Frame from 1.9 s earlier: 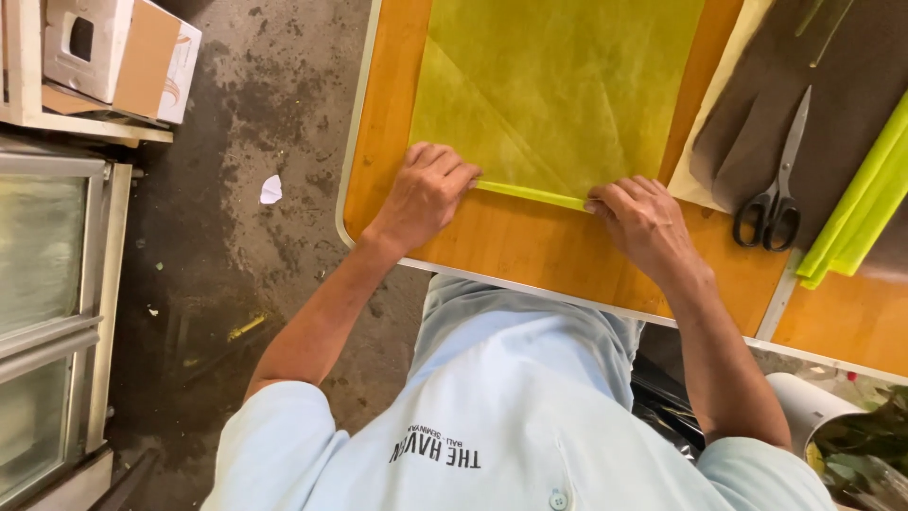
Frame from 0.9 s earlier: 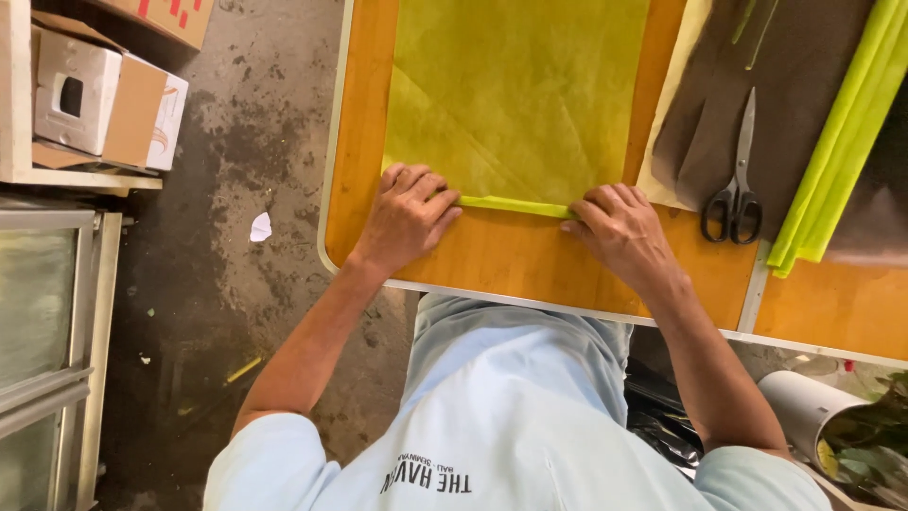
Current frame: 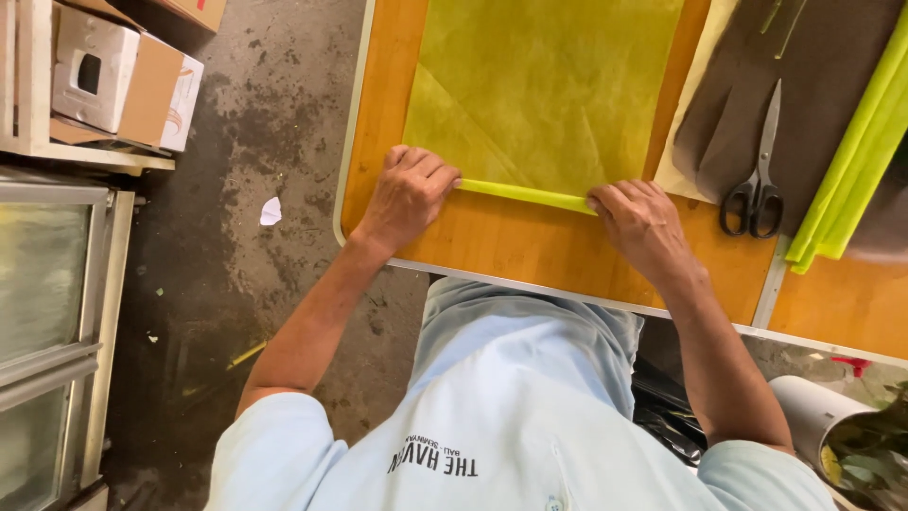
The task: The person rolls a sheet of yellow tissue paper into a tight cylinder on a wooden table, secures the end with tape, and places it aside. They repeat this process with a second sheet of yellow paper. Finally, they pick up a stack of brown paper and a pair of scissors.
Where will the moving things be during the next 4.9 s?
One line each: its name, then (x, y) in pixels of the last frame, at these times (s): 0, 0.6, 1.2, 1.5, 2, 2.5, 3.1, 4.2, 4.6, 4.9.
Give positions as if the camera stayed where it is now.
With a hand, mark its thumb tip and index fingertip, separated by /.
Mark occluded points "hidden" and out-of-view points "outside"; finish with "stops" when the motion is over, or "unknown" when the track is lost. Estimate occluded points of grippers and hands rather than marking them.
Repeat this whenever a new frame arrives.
left hand: (454, 180)/(453, 180) (463, 192)/(465, 185) (469, 196)/(467, 186) (472, 194)/(471, 188) (467, 187)/(472, 180) (475, 199)/(474, 186) (473, 192)/(475, 183) (474, 185)/(472, 182) (468, 174)/(480, 175) (477, 173)/(489, 167)
right hand: (592, 202)/(593, 204) (607, 210)/(602, 209) (596, 223)/(598, 215) (597, 222)/(599, 215) (597, 222)/(599, 216) (600, 217)/(601, 216) (597, 216)/(598, 210) (605, 210)/(601, 205) (609, 206)/(596, 203) (593, 211)/(592, 204)

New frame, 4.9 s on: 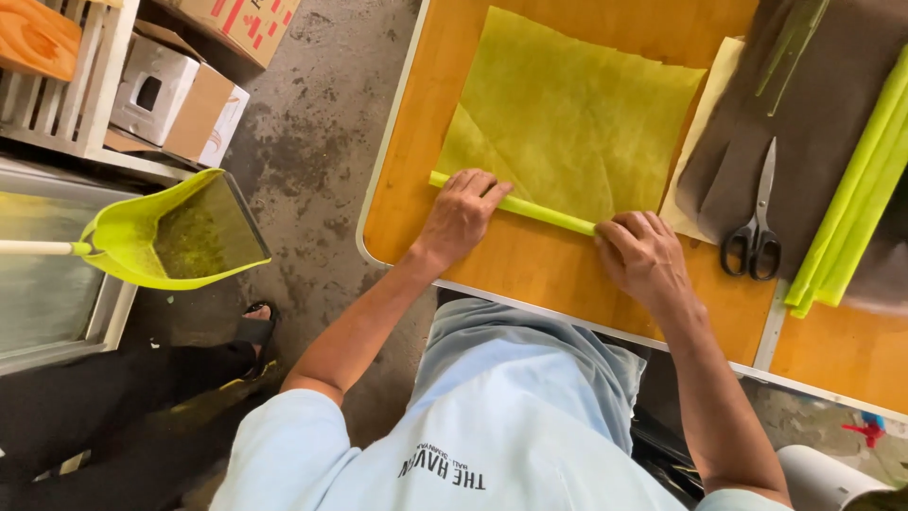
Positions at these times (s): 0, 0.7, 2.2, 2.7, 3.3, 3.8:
yellow-green tissue paper sheet: (567, 128) (561, 135) (559, 137) stops
right hand: (600, 238)/(599, 232) (613, 234)/(598, 225) (594, 223)/(590, 219) stops

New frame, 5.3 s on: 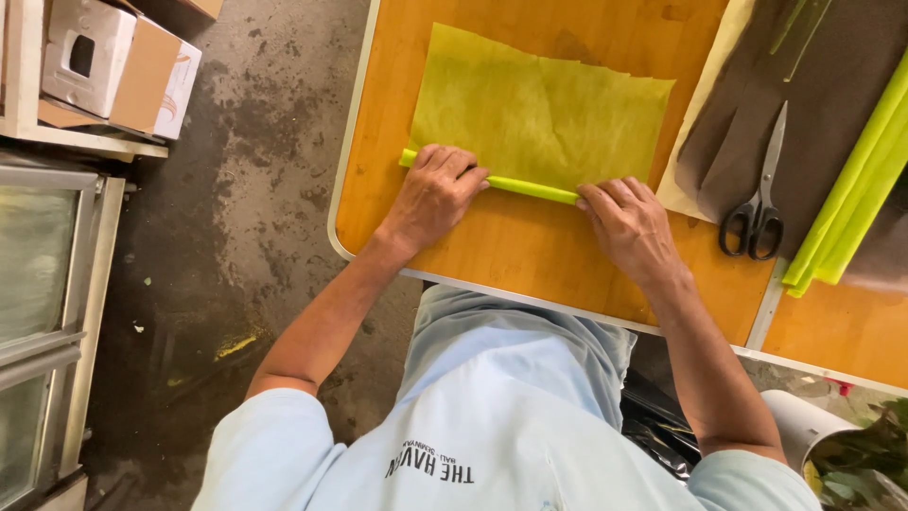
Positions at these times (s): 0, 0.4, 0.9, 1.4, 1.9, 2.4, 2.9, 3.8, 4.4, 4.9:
yellow-green tissue paper sheet: (536, 125) (535, 125) (530, 127) (531, 125) (530, 136) (526, 149) (524, 156) stops
left hand: (486, 181)/(481, 175) (475, 177)/(486, 176) (480, 176)/(486, 165) (487, 191)/(482, 173) (481, 174)/(481, 169) (467, 181)/(480, 181) (492, 212)/(494, 186) (487, 194)/(500, 187) (488, 186)/(503, 176) (525, 205)/(528, 179)

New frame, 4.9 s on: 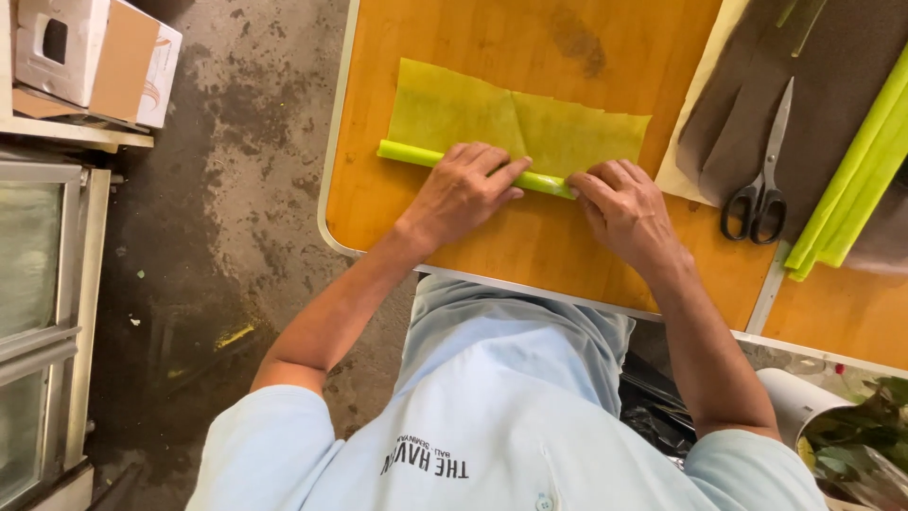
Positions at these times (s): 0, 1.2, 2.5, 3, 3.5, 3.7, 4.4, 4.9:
yellow-green tissue paper sheet: (514, 139) (519, 146) (525, 153) (521, 153) (517, 157) (517, 155) (520, 158) (524, 151)
left hand: (520, 193)/(523, 166) (506, 180)/(505, 173) (500, 161)/(500, 152) (492, 152)/(500, 145) (488, 149)/(496, 134) (484, 148)/(492, 141) (488, 151)/(492, 140) (474, 136)/(478, 116)
right hand: (577, 186)/(571, 182) (573, 189)/(573, 173) (588, 182)/(581, 170) (588, 184)/(578, 175) (598, 183)/(581, 178) (582, 188)/(579, 178) (591, 181)/(578, 177) (583, 188)/(581, 175)

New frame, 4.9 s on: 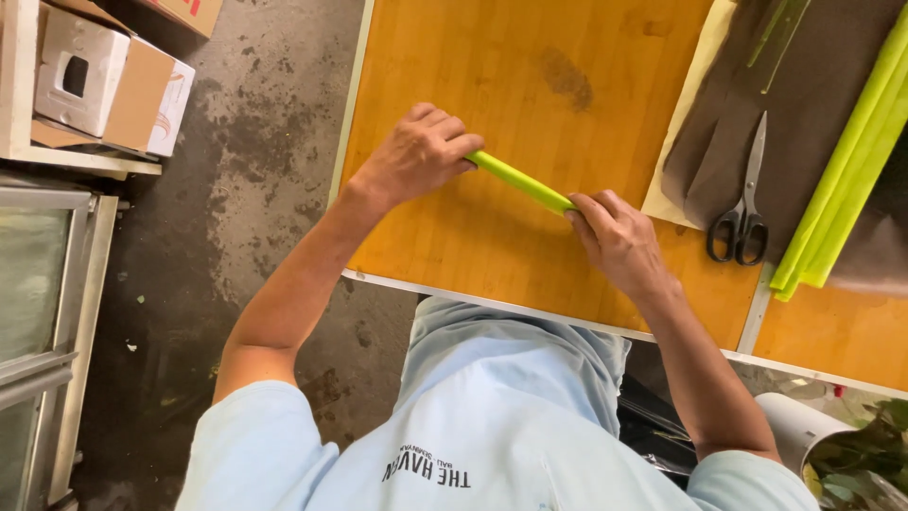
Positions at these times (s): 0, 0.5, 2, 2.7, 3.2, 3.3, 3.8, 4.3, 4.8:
yellow-green tissue paper sheet: (516, 179) (514, 207) (639, 236) (780, 225) (843, 232) (847, 229) (870, 169) (826, 160) (819, 159)
left hand: (470, 165)/(474, 147) (475, 112)/(411, 31) (728, 103)/(739, 100) outside/(899, 163) outside outside outside outside outside
right hand: (572, 213)/(570, 201) (564, 275)/(553, 266) (593, 329)/(606, 284) (671, 293)/(733, 268) (753, 285)/(789, 249) (760, 287)/(795, 250) outside outside outside

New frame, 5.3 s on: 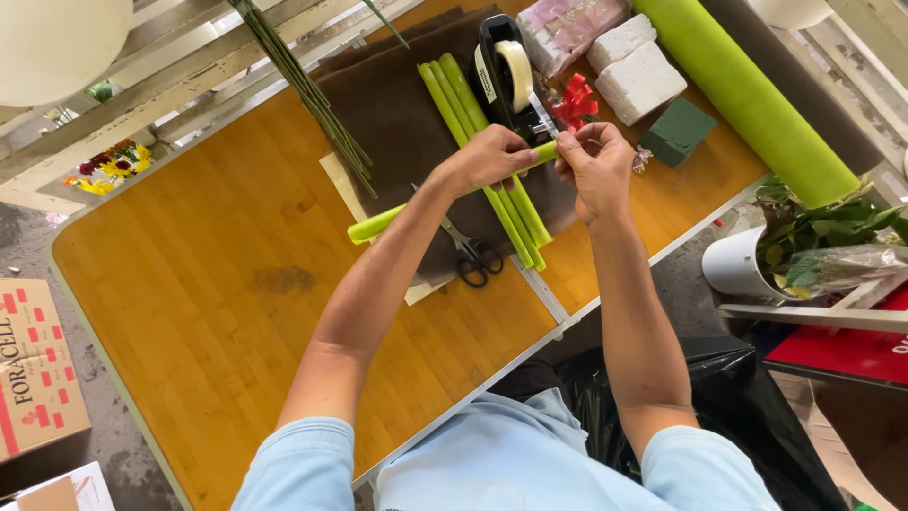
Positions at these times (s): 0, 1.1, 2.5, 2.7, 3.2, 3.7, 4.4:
yellow-green tissue paper sheet: (460, 189) (459, 186) (463, 183) (460, 184) (442, 238) (357, 314) (296, 368)
left hand: (535, 156)/(533, 164) (535, 150)/(533, 160) (533, 152)/(534, 163) (532, 157)/(531, 166) (527, 217)/(532, 214) (437, 286)/(441, 270) (358, 342)/(366, 349)
right hand: (562, 130)/(577, 134) (582, 142)/(585, 140) (546, 136)/(546, 137) (545, 143)/(544, 145) (594, 191)/(540, 194) (493, 271)/(486, 227) (383, 343)/(368, 320)

